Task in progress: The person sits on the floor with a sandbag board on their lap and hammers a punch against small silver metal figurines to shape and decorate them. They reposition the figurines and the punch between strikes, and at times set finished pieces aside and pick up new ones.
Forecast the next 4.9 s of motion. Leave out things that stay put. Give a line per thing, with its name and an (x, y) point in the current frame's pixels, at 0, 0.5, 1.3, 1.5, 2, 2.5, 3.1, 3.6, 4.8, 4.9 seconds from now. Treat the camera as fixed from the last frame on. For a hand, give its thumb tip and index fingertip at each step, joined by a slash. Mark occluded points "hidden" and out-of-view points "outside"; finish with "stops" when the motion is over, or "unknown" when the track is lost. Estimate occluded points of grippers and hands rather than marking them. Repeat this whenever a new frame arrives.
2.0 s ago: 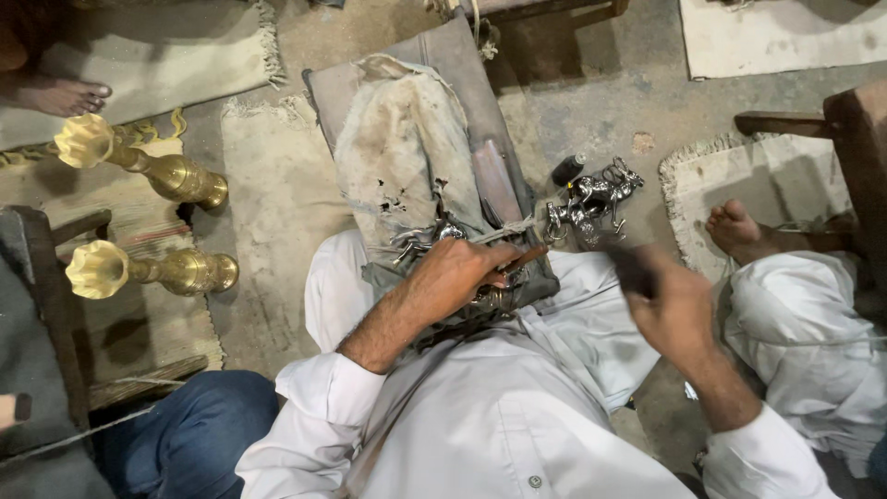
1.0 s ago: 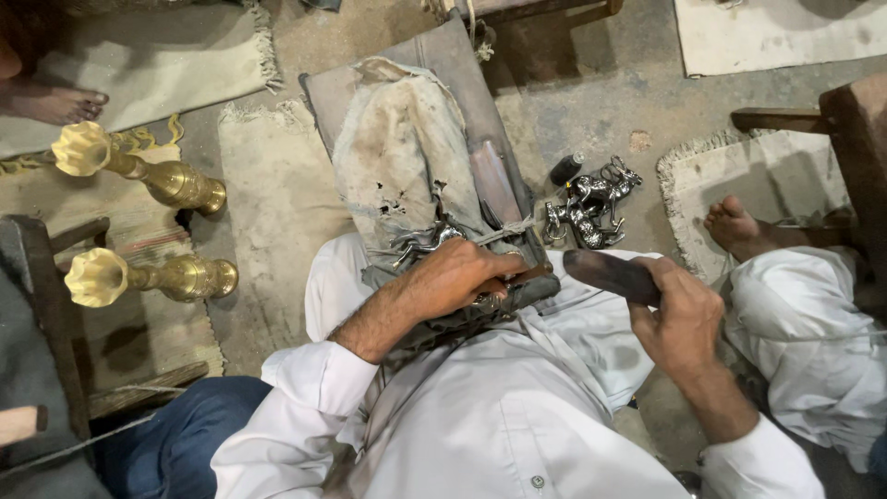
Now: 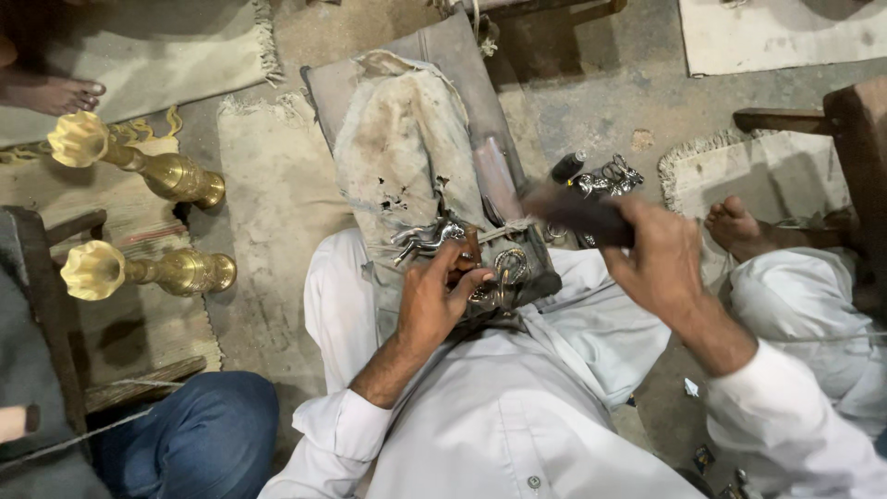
dark wooden striking stick: (604, 222) (628, 207) (622, 280) (639, 281) (650, 273) (612, 250) (634, 237) (639, 268) (629, 282) (646, 284)
small rusty metal punch: (471, 249) (508, 249) (520, 274) (527, 269) (536, 271) (485, 254) (513, 254) (523, 270) (529, 270) (504, 263)
left hand: (488, 271)/(469, 254) (505, 279)/(505, 248) (508, 293)/(522, 263) (510, 293)/(524, 259) (512, 291)/(532, 262) (492, 274)/(476, 252) (508, 283)/(514, 248) (509, 287)/(523, 264) (510, 290)/(528, 262) (507, 281)/(512, 248)
right hand: (607, 239)/(606, 199) (640, 235)/(633, 200) (640, 305)/(635, 270) (644, 301)/(640, 267) (646, 289)/(658, 254) (619, 271)/(611, 228) (651, 260)/(638, 225) (643, 285)/(641, 251) (639, 300)/(645, 273) (648, 305)/(645, 268)

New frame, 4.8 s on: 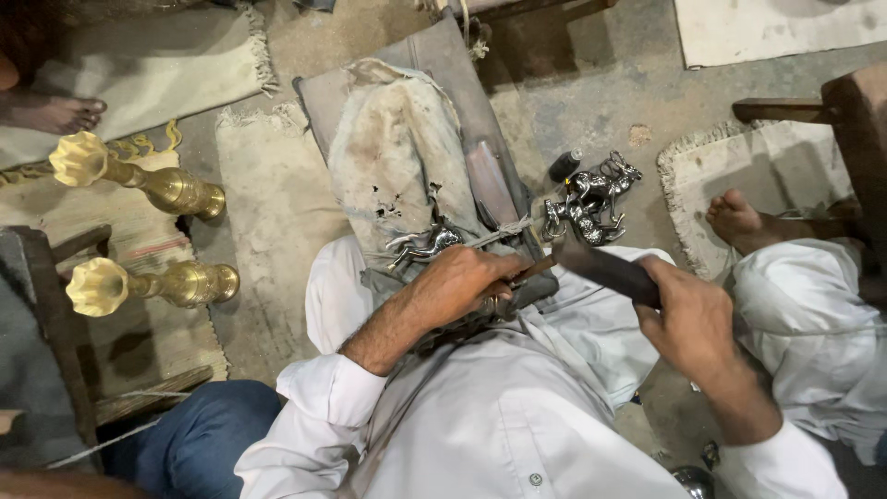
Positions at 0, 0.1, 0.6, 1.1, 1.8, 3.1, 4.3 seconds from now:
dark wooden striking stick: (631, 280) (648, 281) (605, 229) (635, 231) (638, 264) (634, 284) (599, 221)
small rusty metal punch: (528, 272) (503, 265) (460, 269) (506, 264) (522, 271) (534, 277) (451, 292)
left hand: (510, 292)/(526, 263) (506, 283)/(509, 250) (483, 282)/(464, 270) (505, 286)/(503, 255) (507, 293)/(519, 265) (513, 296)/(531, 268) (472, 288)/(458, 281)
right hand: (641, 297)/(646, 270) (650, 302)/(647, 265) (594, 232)/(601, 203) (640, 245)/(621, 212) (646, 280)/(640, 252) (656, 304)/(654, 277) (589, 220)/(560, 203)

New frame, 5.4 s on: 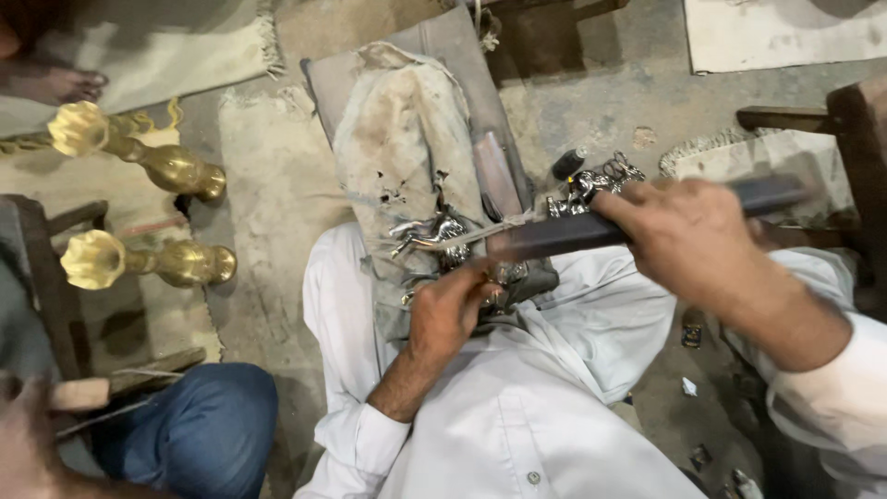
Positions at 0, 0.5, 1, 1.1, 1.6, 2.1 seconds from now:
dark wooden striking stick: (644, 219) (645, 252) (601, 324) (605, 314) (599, 302) (649, 287)
small rusty metal punch: (480, 274) (345, 241) (323, 231) (323, 256) (495, 264) (512, 276)
left hand: (492, 283)/(483, 258) (375, 255)/(360, 244) (339, 244)/(330, 228) (348, 248)/(339, 249) (489, 289)/(491, 263) (499, 299)/(517, 263)
right hand: (637, 215)/(602, 196) (615, 265)/(624, 250) (572, 319)/(577, 292) (577, 305)/(578, 292) (576, 316)/(575, 299) (606, 306)/(624, 283)

